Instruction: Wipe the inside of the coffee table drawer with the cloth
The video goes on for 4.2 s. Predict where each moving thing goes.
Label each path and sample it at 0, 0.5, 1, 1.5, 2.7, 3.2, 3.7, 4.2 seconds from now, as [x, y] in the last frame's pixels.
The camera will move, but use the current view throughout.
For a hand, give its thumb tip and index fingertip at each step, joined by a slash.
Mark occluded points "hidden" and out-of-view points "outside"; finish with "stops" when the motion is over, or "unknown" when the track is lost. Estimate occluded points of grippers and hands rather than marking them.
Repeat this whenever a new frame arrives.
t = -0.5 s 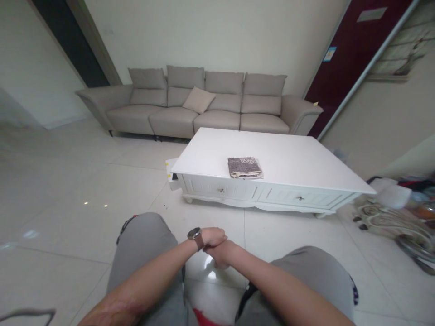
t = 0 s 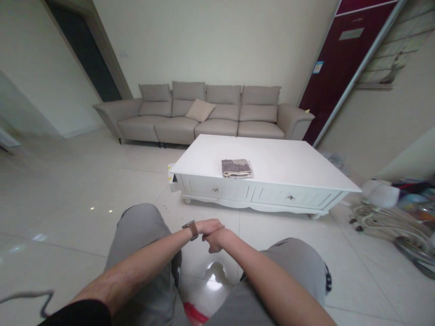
wooden drawer with white front: [216, 188] [216, 188] [215, 189] [214, 193] [211, 208] [211, 212] [209, 219] [207, 223]
right hand: [211, 255]/[201, 241] [217, 232]/[210, 223] [220, 214]/[216, 209] [218, 204]/[214, 198] [226, 215]/[225, 211] [225, 219]/[225, 216] [222, 225]/[224, 222] [221, 229]/[223, 227]

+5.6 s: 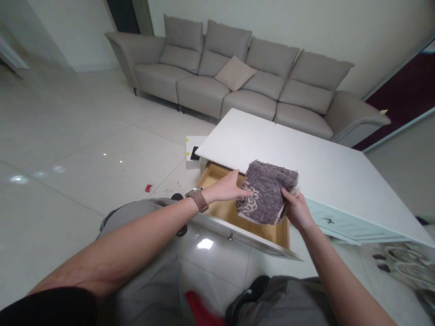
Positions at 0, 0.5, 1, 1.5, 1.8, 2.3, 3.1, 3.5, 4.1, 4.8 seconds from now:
folded purple-gray patterned cloth: [266, 192] [251, 193] [232, 184] [228, 202] [219, 190] [220, 185] [259, 203] [225, 186] [222, 186] [260, 208]
left hand: [252, 193]/[248, 174] [256, 190]/[253, 180] [237, 185]/[233, 182] [231, 225]/[237, 201] [223, 203]/[228, 188] [225, 197]/[227, 184] [270, 217]/[269, 201] [228, 195]/[231, 184] [233, 191]/[229, 183] [273, 218]/[272, 208]
right hand: [280, 188]/[276, 185] [281, 191]/[283, 185] [285, 202]/[285, 190] [278, 218]/[272, 210] [268, 249]/[263, 242] [269, 255]/[263, 244] [266, 249]/[262, 241] [265, 247]/[261, 241] [265, 246]/[260, 242] [260, 243]/[255, 240]

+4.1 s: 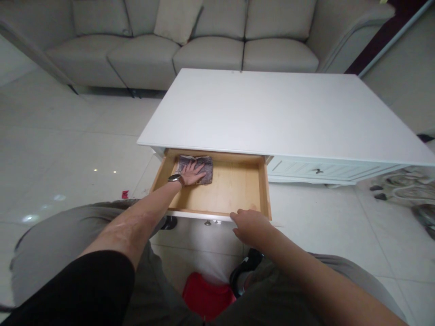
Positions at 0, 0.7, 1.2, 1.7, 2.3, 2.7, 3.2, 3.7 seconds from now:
folded purple-gray patterned cloth: [194, 170] [242, 180] [233, 191] [182, 190] [183, 184] [187, 171] [188, 170] [214, 172]
left hand: [205, 172]/[202, 164] [255, 188]/[254, 176] [241, 207]/[245, 188] [182, 205]/[193, 181] [186, 195]/[193, 176] [189, 181]/[196, 165] [192, 179]/[198, 163] [218, 183]/[224, 167]

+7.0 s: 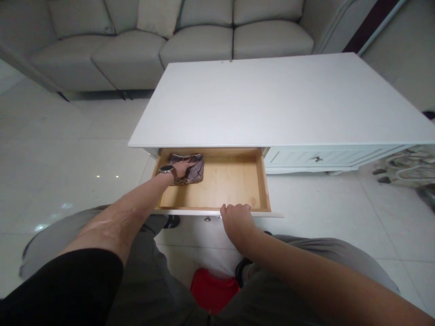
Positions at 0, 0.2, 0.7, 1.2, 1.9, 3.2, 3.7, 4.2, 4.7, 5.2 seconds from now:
folded purple-gray patterned cloth: [190, 171] [192, 168] [218, 170] [241, 170] [243, 187] [197, 188] [181, 189] [181, 178] [182, 168] [184, 167]

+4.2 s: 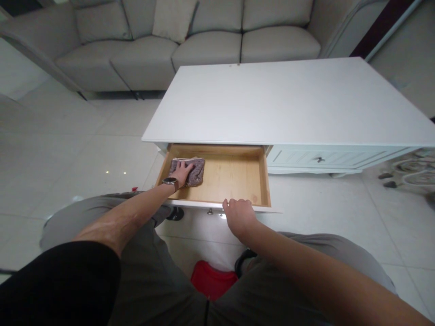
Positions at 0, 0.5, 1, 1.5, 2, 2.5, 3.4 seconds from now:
folded purple-gray patterned cloth: [187, 173] [188, 164] [190, 163] [203, 164] [238, 165] [245, 177] [191, 180]

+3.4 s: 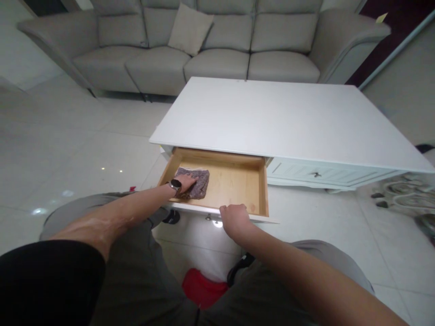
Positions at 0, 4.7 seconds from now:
folded purple-gray patterned cloth: [192, 184] [176, 164]
left hand: [190, 185]/[198, 178] [176, 177]/[185, 164]

